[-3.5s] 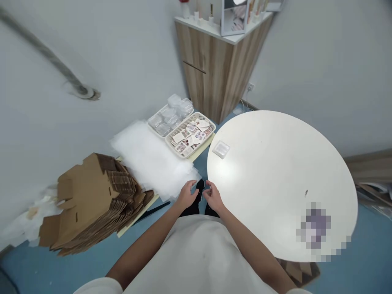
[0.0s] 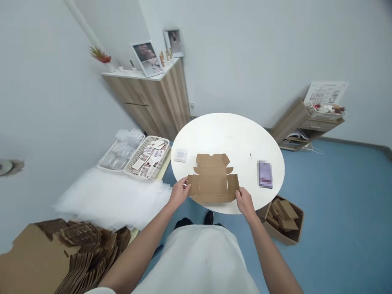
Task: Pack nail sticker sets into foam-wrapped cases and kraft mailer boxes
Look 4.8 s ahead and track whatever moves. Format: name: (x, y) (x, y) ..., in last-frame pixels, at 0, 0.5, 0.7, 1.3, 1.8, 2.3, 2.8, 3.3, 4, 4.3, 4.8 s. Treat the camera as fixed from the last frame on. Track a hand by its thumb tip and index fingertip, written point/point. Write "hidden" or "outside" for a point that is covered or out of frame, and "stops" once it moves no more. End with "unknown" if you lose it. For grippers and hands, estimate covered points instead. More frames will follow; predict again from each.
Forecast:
kraft cardboard mailer box: (213, 180) (216, 177) (216, 172) (214, 171) (216, 171) (217, 170) (212, 175) (209, 178) (207, 181) stops
left hand: (189, 186)/(191, 179) (197, 176)/(198, 172) (196, 173)/(196, 168) (203, 194)/(206, 184) (205, 190)/(209, 175) (206, 189)/(212, 166) (203, 193)/(210, 172) (189, 186)/(187, 176) (192, 186)/(192, 182) (189, 189)/(190, 185) (192, 202)/(197, 175)
right hand: (237, 191)/(232, 192) (237, 192)/(234, 189) (236, 189)/(235, 185) (236, 184)/(243, 180) (231, 161)/(232, 161) (233, 164)/(231, 167) (217, 187)/(223, 171) (211, 200)/(217, 178) (206, 206)/(214, 182) stops

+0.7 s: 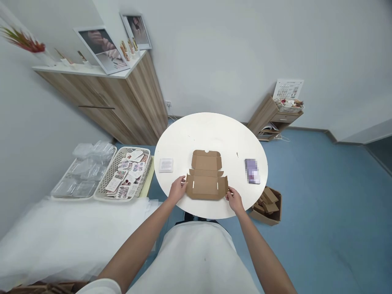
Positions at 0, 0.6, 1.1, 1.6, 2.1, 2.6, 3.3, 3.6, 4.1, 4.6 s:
kraft cardboard mailer box: (206, 177) (204, 177) (206, 175) (207, 174) (203, 181) (201, 185) (199, 189) (197, 190) (197, 190) (200, 190)
left hand: (186, 183)/(186, 177) (197, 203)/(199, 192) (199, 199)/(201, 182) (199, 198)/(202, 173) (196, 203)/(201, 179) (181, 199)/(176, 188) (184, 198)/(183, 193) (181, 201)/(181, 196) (187, 216)/(187, 185) (191, 215)/(190, 185)
right hand: (229, 192)/(227, 187) (229, 187)/(233, 181) (220, 163)/(220, 163) (222, 166)/(221, 169) (211, 194)/(214, 176) (206, 208)/(209, 183) (202, 215)/(206, 188) (202, 219)/(203, 190) (204, 217)/(205, 189) (222, 199)/(220, 197)

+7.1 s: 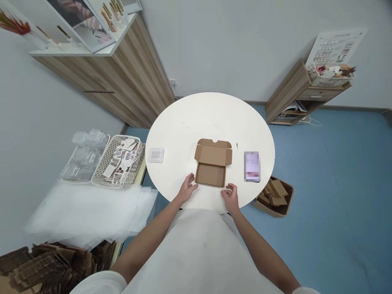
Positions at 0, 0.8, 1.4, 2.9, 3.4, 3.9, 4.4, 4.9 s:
kraft cardboard mailer box: (212, 165) (212, 165) (212, 165) (212, 165) (213, 165) (210, 177) (210, 180) (210, 182)
small foam-wrapped plastic case: (156, 155) (156, 156) (163, 167) (209, 177) (208, 178) (208, 178) hidden hidden
left hand: (196, 184)/(193, 173) (153, 162)/(150, 154) (159, 170)/(160, 167) (203, 183)/(206, 179) (191, 153)/(196, 156) (185, 165)/(198, 165) (200, 188)/(202, 182) (198, 195)/(194, 182)
right hand: (223, 191)/(227, 186) (159, 169)/(167, 159) (167, 173)/(169, 168) (211, 185)/(212, 177) (239, 158)/(226, 159) (238, 170)/(225, 167) (222, 186)/(220, 182) (223, 194)/(224, 184)

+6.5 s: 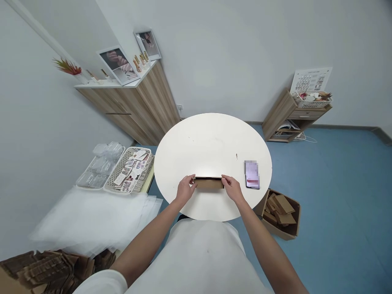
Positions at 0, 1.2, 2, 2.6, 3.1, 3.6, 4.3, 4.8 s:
kraft cardboard mailer box: (208, 184) (208, 186) (207, 191) (210, 202) (244, 210) (331, 236) (302, 221) hidden
left hand: (195, 184)/(196, 176) (196, 188)/(196, 181) (199, 200)/(196, 192) (198, 206)/(199, 193) (230, 213)/(230, 195) (310, 237)/(305, 216) (264, 221)/(259, 211) (198, 211)/(196, 204)
right hand: (224, 179)/(221, 176) (224, 188)/(222, 182) (219, 200)/(221, 190) (217, 216)/(225, 210) (249, 225)/(262, 218) (331, 254)/(355, 258) (291, 230)/(299, 221) (211, 214)/(209, 209)

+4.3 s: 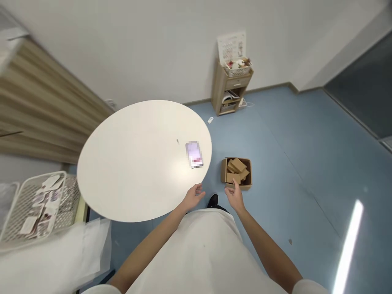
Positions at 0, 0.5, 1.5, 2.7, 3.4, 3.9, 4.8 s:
card of pink-red nail stickers: hidden hidden hidden (17, 234) (7, 240) (7, 267) (82, 223)
left hand: (203, 193)/(201, 186) (140, 215)/(140, 208) outside/(28, 290) unknown
right hand: (226, 189)/(232, 179) (148, 214)/(149, 209) (42, 269)/(42, 265) (25, 231)/(20, 229) (9, 238)/(23, 227) (20, 265)/(32, 257) (90, 233)/(86, 210)

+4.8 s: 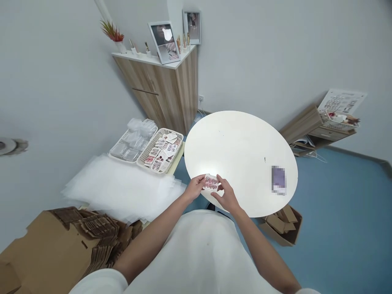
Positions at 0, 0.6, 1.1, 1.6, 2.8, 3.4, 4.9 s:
card of pink-red nail stickers: (211, 183) (225, 183) (219, 177) (200, 168) (195, 158) stops
left hand: (208, 179)/(211, 177) (224, 185)/(221, 171) (218, 188)/(216, 169) (198, 175)/(197, 162) (190, 169)/(192, 161) (191, 167)/(192, 159) (160, 209)/(157, 200)
right hand: (213, 193)/(217, 175) (225, 193)/(228, 179) (223, 184)/(223, 170) (203, 175)/(205, 164) (192, 172)/(195, 164) (191, 171)/(194, 162) (172, 201)/(168, 192)

